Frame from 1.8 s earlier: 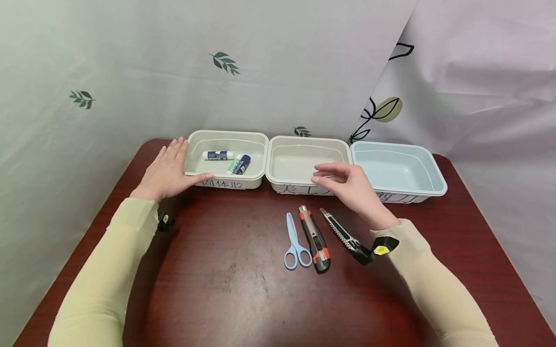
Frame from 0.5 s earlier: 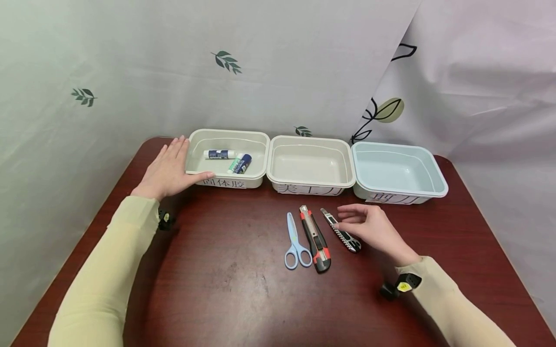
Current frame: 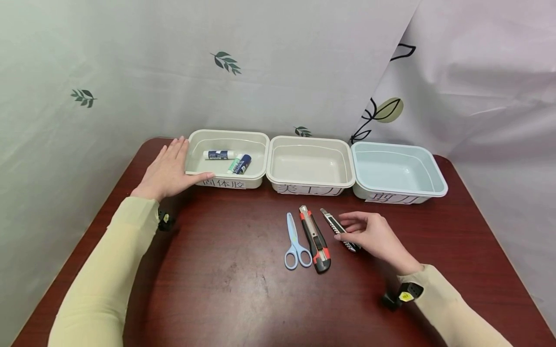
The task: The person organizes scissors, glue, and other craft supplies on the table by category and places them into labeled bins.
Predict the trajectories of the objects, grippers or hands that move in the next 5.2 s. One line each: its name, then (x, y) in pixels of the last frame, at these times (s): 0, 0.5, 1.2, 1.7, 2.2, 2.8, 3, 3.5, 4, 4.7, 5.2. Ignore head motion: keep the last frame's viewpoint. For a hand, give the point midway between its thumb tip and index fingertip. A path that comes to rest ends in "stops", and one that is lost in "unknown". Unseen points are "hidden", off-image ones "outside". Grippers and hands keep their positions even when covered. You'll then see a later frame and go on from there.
slim silver and black utility knife: (341, 230) (340, 229) (339, 230) (339, 229) (337, 224) (339, 209) (340, 202) (341, 186) (342, 160) (335, 136) (328, 134)
right hand: (336, 229) (336, 233) (337, 233) (338, 233) (341, 229) (344, 215) (344, 208) (344, 190) (348, 165) (341, 141) (332, 138)

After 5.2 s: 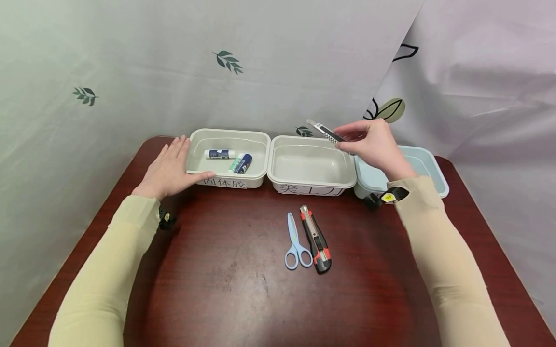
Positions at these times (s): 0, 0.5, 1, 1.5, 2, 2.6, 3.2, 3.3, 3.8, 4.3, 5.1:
slim silver and black utility knife: (330, 134) (321, 152) (309, 163) stops
right hand: (333, 138) (319, 153) (311, 164) (308, 157) (310, 144) (313, 144) (317, 157) (317, 161) (320, 182) (319, 201) (311, 224)

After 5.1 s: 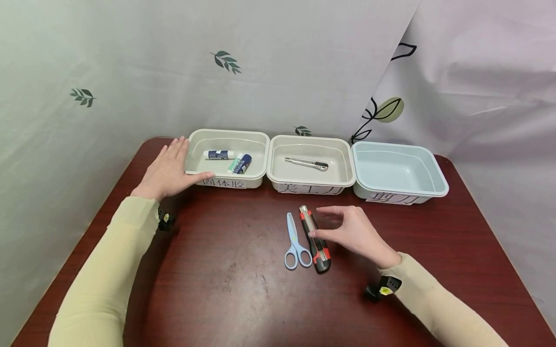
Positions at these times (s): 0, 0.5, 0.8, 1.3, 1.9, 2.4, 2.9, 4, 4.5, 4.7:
red and black utility knife: (315, 239) (315, 239) (315, 239) (322, 231) (326, 226) (327, 224) (326, 216) (326, 181) (322, 169) (321, 162)
right hand: (310, 224) (306, 232) (306, 231) (317, 227) (321, 227) (322, 226) (321, 217) (325, 183) (320, 168) (319, 162)

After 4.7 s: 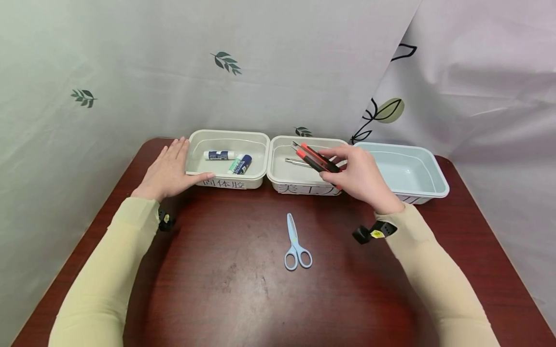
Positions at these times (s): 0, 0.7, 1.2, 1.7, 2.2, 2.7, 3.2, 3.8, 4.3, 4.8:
red and black utility knife: (321, 163) (317, 154) (310, 166) (308, 172) stops
right hand: (319, 163) (313, 152) (305, 163) (304, 165) (303, 154) (304, 153) (303, 180) (291, 239) (284, 247) (297, 249)

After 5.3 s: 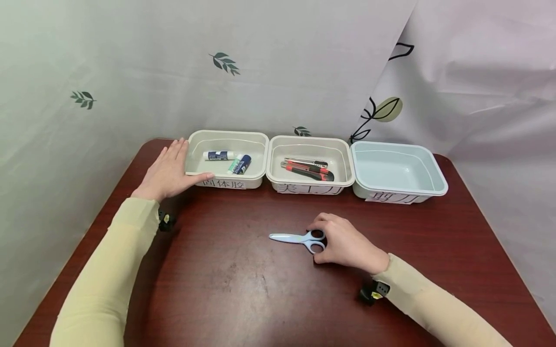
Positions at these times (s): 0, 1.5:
light blue scissors: (300, 239) (387, 174)
right hand: (309, 245) (395, 167)

